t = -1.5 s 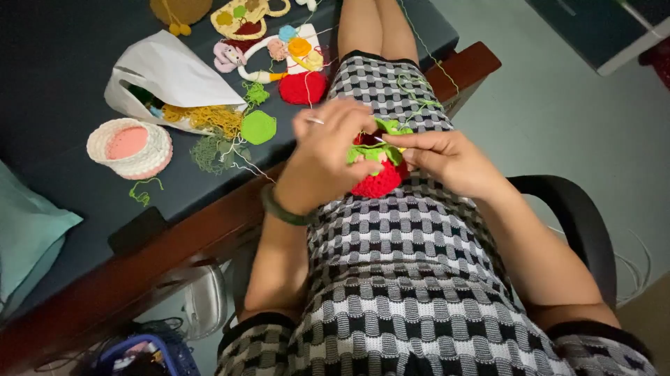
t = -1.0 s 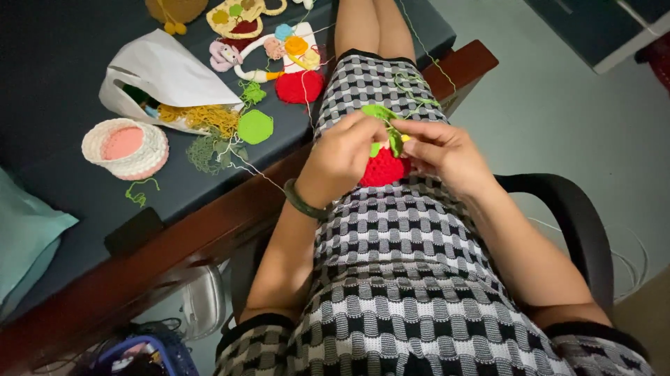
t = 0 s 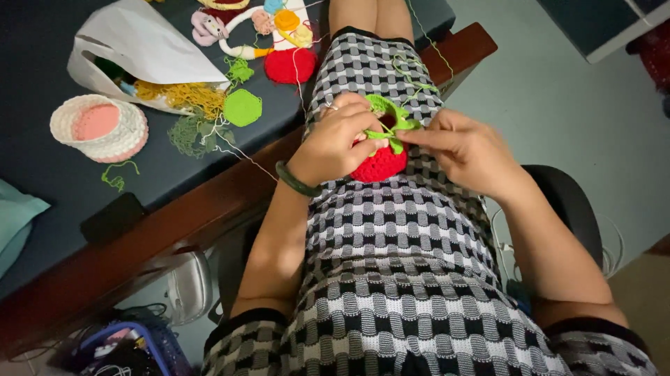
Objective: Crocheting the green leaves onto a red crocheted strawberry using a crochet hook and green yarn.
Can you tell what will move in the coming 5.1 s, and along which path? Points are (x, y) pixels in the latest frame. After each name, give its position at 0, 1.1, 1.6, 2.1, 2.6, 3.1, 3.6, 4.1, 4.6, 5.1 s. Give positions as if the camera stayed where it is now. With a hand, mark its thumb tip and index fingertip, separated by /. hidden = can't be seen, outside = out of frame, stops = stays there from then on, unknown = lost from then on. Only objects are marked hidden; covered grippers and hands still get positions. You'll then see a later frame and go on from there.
red crocheted strawberry with green leaves: (380, 149) (381, 136) (394, 151) (381, 173) (387, 168) (417, 148) (387, 185) (388, 193) (407, 176) (400, 182)
yellow-handled crochet hook: (397, 136) hidden hidden (402, 152) (396, 140) (427, 130) (420, 141) (432, 160) (430, 148) (425, 141)
left hand: (379, 146)/(378, 135) (388, 132)/(380, 133) (403, 137)/(397, 121) (385, 153)/(391, 151) (392, 153)/(398, 142) (415, 131)/(421, 98) (395, 152)/(405, 108) (385, 168)/(417, 134) (406, 148)/(420, 130) (404, 150)/(406, 103)
right hand: (432, 145)/(405, 137) (428, 142)/(408, 137) (413, 139)/(410, 125) (451, 162)/(408, 150) (427, 153)/(406, 141) (432, 134)/(427, 119) (432, 145)/(427, 140) (446, 157)/(440, 160) (435, 151)/(417, 136) (429, 142)/(426, 136)

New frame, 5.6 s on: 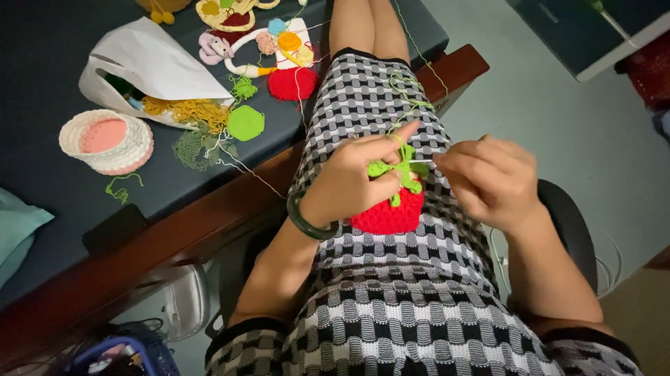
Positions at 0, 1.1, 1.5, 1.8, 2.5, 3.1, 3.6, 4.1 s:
red crocheted strawberry with green leaves: (392, 201) (403, 169) (392, 180) (393, 179) (398, 173) (402, 184) (410, 161) (385, 194)
yellow-handled crochet hook: (427, 161) (428, 151) (445, 160) (442, 163) (422, 160) (406, 158) (425, 152) (418, 155)
left hand: (397, 173)/(415, 125) (402, 157)/(418, 119) (389, 169)/(414, 126) (389, 170)/(415, 127) (412, 159)/(412, 117) (406, 173)/(409, 164) (414, 150)/(418, 117) (385, 169)/(401, 144)
right hand: (451, 161)/(441, 164) (437, 155)/(426, 130) (460, 152)/(415, 161) (453, 157)/(417, 160) (423, 157)/(411, 147) (444, 171)/(412, 155) (431, 156)/(422, 137) (441, 156)/(430, 158)

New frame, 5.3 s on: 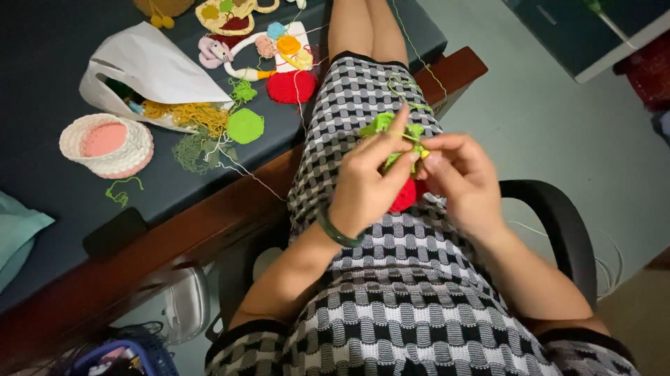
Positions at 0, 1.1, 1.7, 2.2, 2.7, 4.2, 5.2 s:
red crocheted strawberry with green leaves: (403, 175) (391, 203) (395, 179) (389, 179) (390, 174) (414, 174) (397, 203)
yellow-handled crochet hook: (424, 154) (423, 177) (426, 159) (441, 166) (432, 163) hidden (433, 175)
left hand: (413, 153)/(413, 114) (393, 173)/(413, 140) (391, 164)/(405, 112) (391, 169)/(409, 127) (394, 165)/(409, 138) (416, 158)/(415, 139) (386, 182)/(421, 142)
right hand: (428, 158)/(423, 140) (430, 178)/(407, 161) (429, 163)/(417, 144) (454, 168)/(425, 171) (438, 172)/(423, 170) (433, 159)/(420, 148) (449, 176)/(440, 176)

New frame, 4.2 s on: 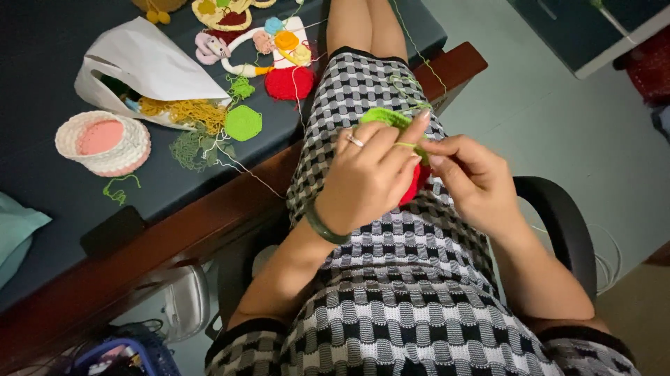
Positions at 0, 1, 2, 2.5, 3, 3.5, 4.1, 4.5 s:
red crocheted strawberry with green leaves: (414, 172) (397, 202) (389, 199) (404, 182) (391, 205) (389, 216) (401, 196) (392, 187)
yellow-handled crochet hook: hidden (433, 174) (418, 177) (424, 156) (421, 163) (431, 181) (421, 174) (423, 165)
green yarn strand: (408, 98) (408, 107) (414, 105) stops
left hand: (416, 156)/(415, 137) (386, 181)/(421, 140) (392, 165)/(407, 131) (419, 162)/(419, 124) (394, 174)/(407, 112) (388, 188)/(425, 139) (400, 164)/(420, 143) (390, 169)/(412, 125)
right hand: (433, 157)/(420, 146) (449, 175)/(440, 174) (428, 179)/(406, 166) (427, 162)/(428, 143) (437, 168)/(427, 168) (445, 180)/(433, 181) (429, 172)/(411, 152) (435, 171)/(419, 155)

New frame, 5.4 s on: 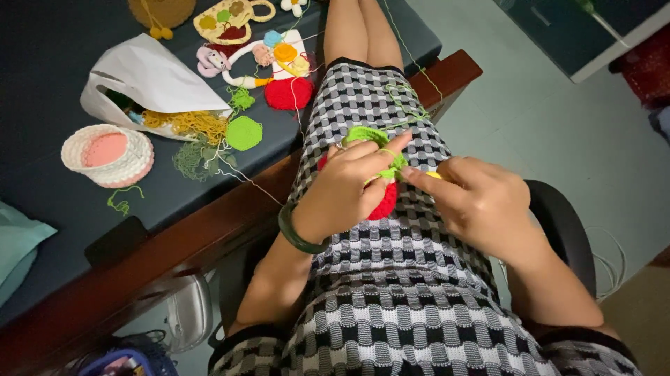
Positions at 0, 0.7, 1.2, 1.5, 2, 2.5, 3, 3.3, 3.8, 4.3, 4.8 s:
red crocheted strawberry with green leaves: (384, 188) (397, 160) (388, 187) (393, 188) (387, 197) (388, 194) (381, 206) (387, 206) (399, 181) (383, 204) (381, 192)
yellow-handled crochet hook: (432, 175) (414, 161) (406, 172) (406, 172) (406, 173) (416, 161) (438, 174) (419, 179) (416, 158) (421, 167) (421, 152)
left hand: (383, 179)/(407, 139) (401, 164)/(405, 125) (381, 176)/(406, 157) (398, 177)/(400, 167) (393, 182)/(410, 145) (388, 167)/(396, 141) (376, 178)/(403, 136) (386, 182)/(408, 139) (403, 164)/(397, 116) (389, 178)/(404, 133) (393, 152)/(393, 152)
right hand: (443, 184)/(416, 178) (420, 165)/(416, 154) (438, 181)/(411, 168) (432, 174)/(408, 158) (423, 178)/(399, 162) (418, 165)/(429, 148) (434, 179)/(432, 161) (426, 181)/(400, 162) (419, 163)/(418, 146) (445, 167)/(431, 167) (437, 164)/(433, 138)

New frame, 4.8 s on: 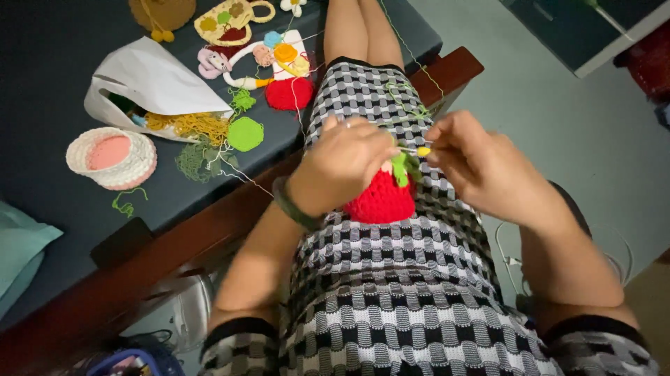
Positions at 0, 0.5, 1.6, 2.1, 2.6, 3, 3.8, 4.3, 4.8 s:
red crocheted strawberry with green leaves: (382, 191) (369, 162) (351, 133) (350, 136) (348, 134) (347, 141) (357, 143) (359, 143) (365, 144)
yellow-handled crochet hook: (423, 151) (428, 141) (373, 79) (371, 80) (364, 80) (372, 79) (393, 109) (398, 119) (398, 116)
green yarn strand: (412, 111) (408, 92) (408, 100) (408, 100) (408, 100) (408, 100) (408, 100) (406, 90) (389, 88)
left hand: (394, 151)/(395, 152) (373, 122)/(382, 129) (348, 96)/(351, 103) (344, 104)/(349, 117) (342, 99)/(346, 110) (352, 99)/(354, 113) (366, 113)/(367, 120) (367, 106)/(365, 119) (355, 129)/(354, 125)
right hand: (438, 163)/(435, 137) (396, 152)/(384, 141) (378, 109)/(373, 124) (357, 132)/(358, 125) (374, 134)/(373, 139) (353, 127)/(356, 132) (398, 130)/(390, 82) (385, 135)/(370, 102) (383, 125)/(384, 121)

